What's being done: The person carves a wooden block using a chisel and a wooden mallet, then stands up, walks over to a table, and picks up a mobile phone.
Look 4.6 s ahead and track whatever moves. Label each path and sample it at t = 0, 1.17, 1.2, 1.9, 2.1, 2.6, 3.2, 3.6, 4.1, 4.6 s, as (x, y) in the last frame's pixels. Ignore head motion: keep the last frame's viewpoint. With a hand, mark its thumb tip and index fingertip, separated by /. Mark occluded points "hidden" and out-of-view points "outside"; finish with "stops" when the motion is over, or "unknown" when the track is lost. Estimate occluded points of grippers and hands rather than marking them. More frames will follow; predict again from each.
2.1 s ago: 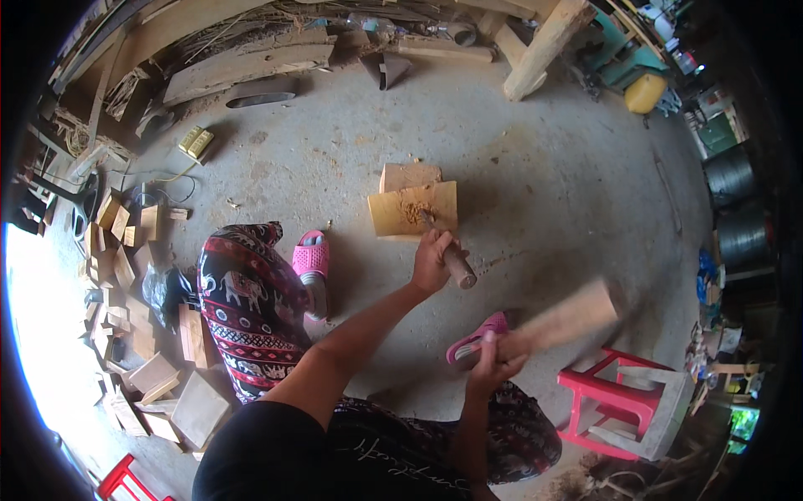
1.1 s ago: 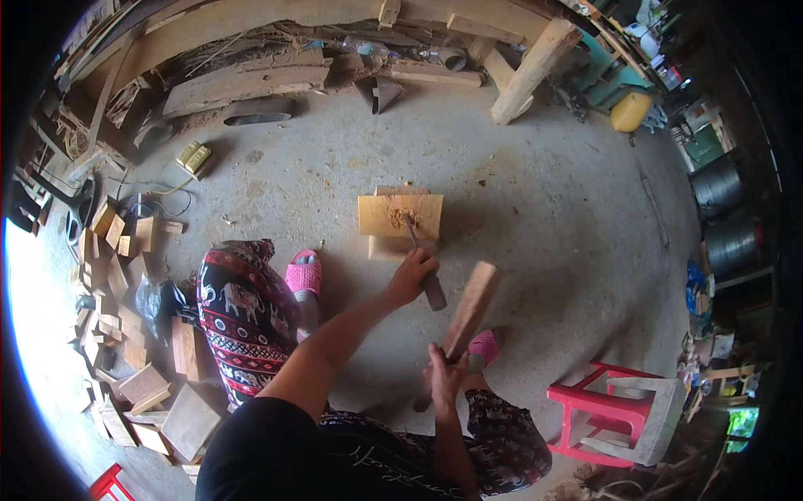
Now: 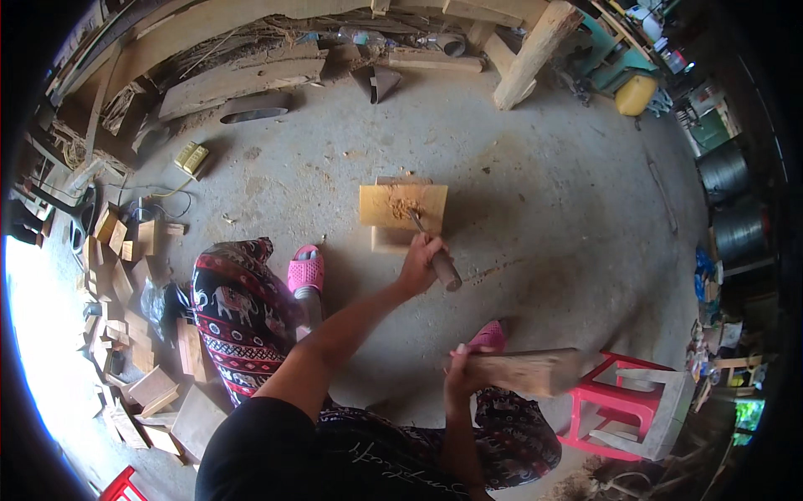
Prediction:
wood-handled chisel: (434, 252) (446, 249) (446, 248) (438, 271) (439, 264) (436, 272) (429, 261) (419, 244) (396, 189) (375, 186)
long wooden mallet club: (512, 372) (480, 317) (471, 315) (482, 321) (526, 356) (463, 331) (490, 352) (464, 325) (474, 327) (465, 324)
left hand: (445, 261)/(442, 251) (462, 254)/(455, 245) (462, 255)/(454, 245) (452, 284)/(447, 272) (456, 278)/(449, 266) (451, 284)/(445, 272) (440, 268)/(439, 259) (432, 252)/(425, 239) (419, 187)/(409, 187) (383, 169)/(377, 177)
right hand: (450, 343)/(477, 340) (460, 337)/(480, 336) (456, 336)/(476, 335) (449, 341)/(466, 338) (470, 348)/(493, 343) (439, 348)/(460, 340) (441, 347)/(461, 343) (436, 345)/(453, 344) (443, 338)/(460, 333) (437, 336)/(451, 335)

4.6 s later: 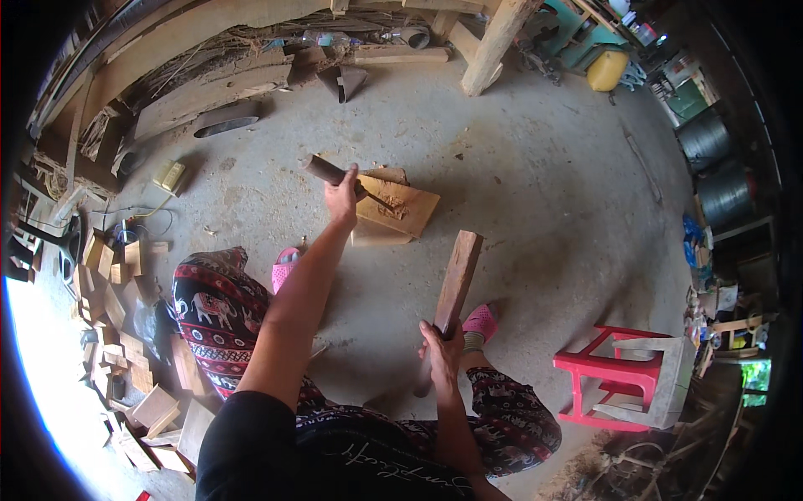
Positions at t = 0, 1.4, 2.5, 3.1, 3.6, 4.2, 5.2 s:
wood-handled chisel: (348, 183) (443, 222) (359, 226) (348, 214) (401, 243) (400, 239) (406, 256)
long wooden mallet club: (449, 309) (480, 295) (380, 305) (443, 276) (464, 294) (459, 303) (452, 310)
yellowish carved wooden block: (395, 204) (395, 204) (395, 204) (375, 199) stops
left hand: (354, 165)/(349, 173) (450, 229)/(448, 217) (388, 231)/(378, 223) (370, 211)/(359, 206) (415, 244)/(409, 236) (414, 243)/(407, 233) (415, 258)/(414, 248)
right hand: (422, 323)/(437, 322) (462, 321)/(490, 315) (371, 325)/(385, 320) (428, 275)/(441, 271) (436, 310)/(454, 305) (421, 332)/(442, 326) (410, 332)/(439, 319)

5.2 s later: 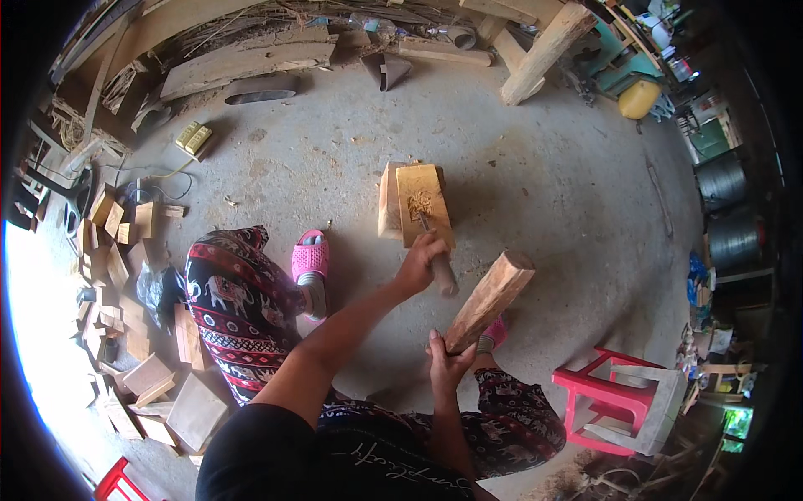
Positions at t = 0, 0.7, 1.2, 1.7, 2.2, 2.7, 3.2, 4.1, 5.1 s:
long wooden mallet club: (477, 316) (481, 318) (468, 323) (446, 319) (455, 320) (451, 321) (466, 318) (471, 312) (483, 348)
left hand: (444, 259)/(446, 249) (449, 256)/(445, 244) (438, 259)/(439, 249) (436, 253)/(436, 248) (436, 252)/(436, 243) (429, 250)/(432, 241) (444, 262)/(455, 254) (432, 264)/(441, 256) (449, 262)/(447, 251)
right hand: (433, 332)/(462, 323) (442, 337)/(469, 326) (430, 342)/(453, 336) (424, 344)/(443, 339) (420, 344)/(439, 338) (424, 340)/(446, 335) (441, 325)/(458, 320) (446, 317)/(466, 311) (442, 337)/(464, 332)

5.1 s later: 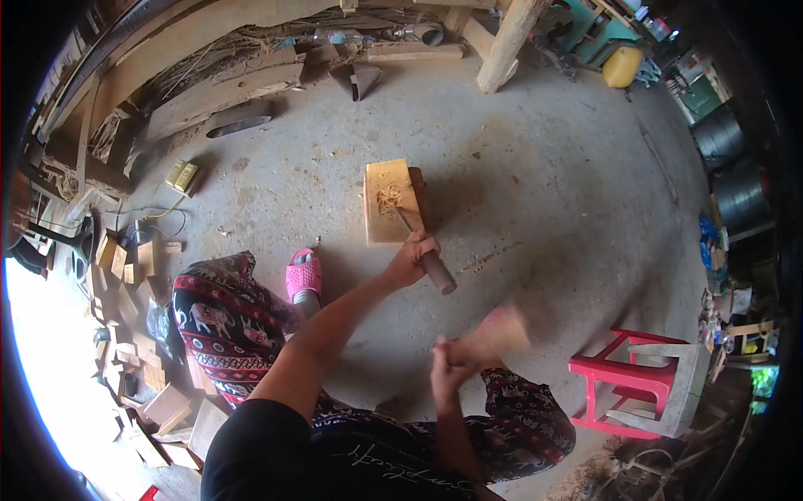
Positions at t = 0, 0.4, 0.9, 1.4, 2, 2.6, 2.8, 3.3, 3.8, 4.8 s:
wood-handled chisel: (425, 253) (416, 250) (405, 223) (420, 248) (433, 226) (426, 247) (420, 241) (430, 234) (425, 222) (422, 237)
long wooden mallet club: (479, 347) (469, 321) (466, 319) (472, 319) (483, 344) (494, 328) (442, 303) (474, 311) (462, 287) (449, 303)
left hand: (438, 262)/(433, 252) (419, 262)/(428, 257) (411, 233)/(417, 220) (425, 266)/(428, 256) (449, 236)/(442, 224) (441, 260)/(435, 249) (436, 256)/(435, 246) (442, 241)/(441, 231) (443, 231)/(436, 221) (442, 255)/(437, 243)
right hand: (436, 340)/(459, 333) (444, 326)/(467, 320) (442, 323)/(464, 316) (443, 323)/(465, 315) (442, 334)/(465, 325) (438, 331)/(460, 325) (423, 336)/(447, 326) (440, 329)/(469, 318) (441, 325)/(463, 316) (422, 328)/(446, 321)

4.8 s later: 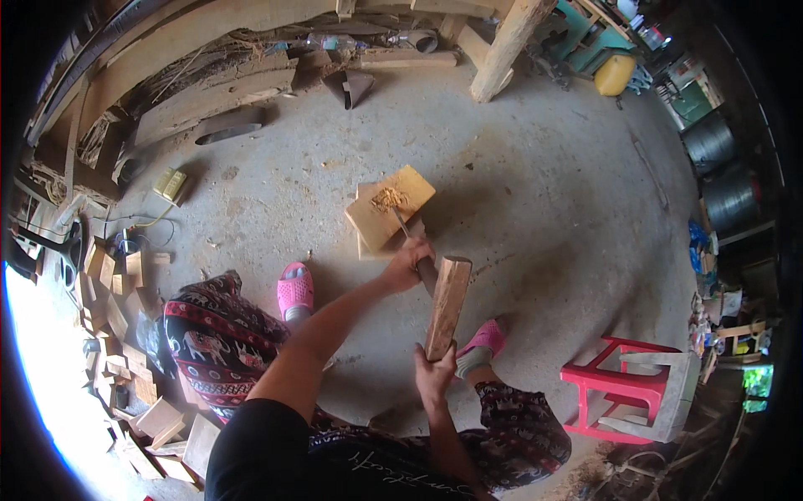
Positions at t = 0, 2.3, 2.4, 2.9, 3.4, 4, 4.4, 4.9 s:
wood-handled chisel: (417, 253) (418, 261) (408, 258) (428, 249) (423, 233) (423, 249) (426, 254) (370, 192)
long wooden mallet club: (444, 319) (467, 356) (431, 326) (463, 317) (475, 321) (484, 323) (463, 318) (476, 293)
left hand: (436, 271)/(431, 259) (432, 275)/(430, 262) (422, 274)/(422, 265) (441, 263)/(439, 252) (442, 241)/(433, 230) (435, 262)/(434, 251) (435, 265)/(434, 255) (390, 192)/(386, 192)
right hand: (417, 345)/(441, 338) (420, 354)/(439, 349) (413, 350)/(436, 341) (431, 341)/(455, 335) (434, 341)/(465, 330) (430, 344)/(459, 335) (431, 340)/(457, 332) (450, 310)/(475, 306)

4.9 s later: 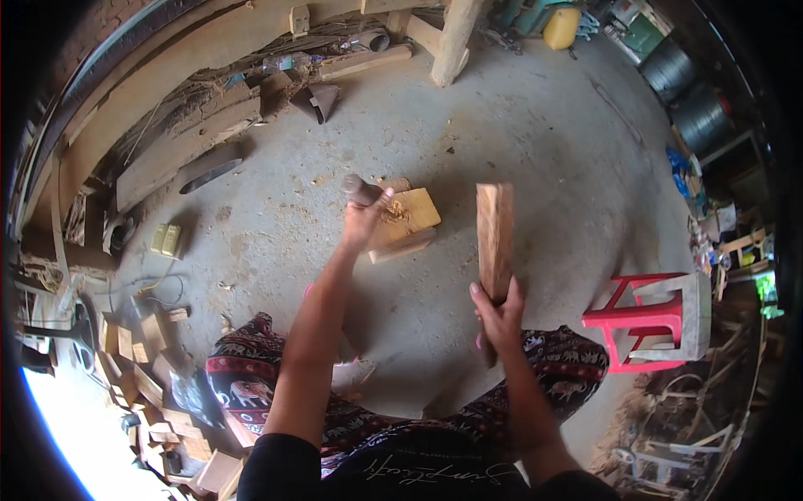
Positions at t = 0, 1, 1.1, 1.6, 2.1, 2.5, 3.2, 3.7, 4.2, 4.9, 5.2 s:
wood-handled chisel: (371, 198) (429, 220) (419, 230) (419, 251) (386, 275) (478, 246) (455, 248) (440, 242) (440, 249) (436, 254) (412, 219)
long wooden mallet club: (494, 266) (590, 278) (598, 292) (638, 339) (636, 318) (618, 309) (529, 324) (509, 326) (477, 326) (462, 311) (486, 317)
left hand: (391, 194)/(385, 195) (446, 220)/(440, 223) (444, 230)/(438, 233) (430, 259)/(425, 248) (396, 281)/(395, 270) (509, 279)/(494, 278) (468, 257)/(472, 243) (451, 248)/(451, 239) (455, 255)/(450, 245) (455, 261)/(454, 251) (432, 219)/(427, 213)
right hand: (476, 287)/(496, 278) (608, 257)/(586, 250) (618, 264)/(598, 261) (663, 313)/(653, 306) (652, 298)/(642, 286) (642, 275)/(628, 272) (520, 315)/(533, 305) (490, 315)/(513, 305) (463, 324)/(491, 309) (444, 320)/(463, 308) (468, 323)/(481, 315)

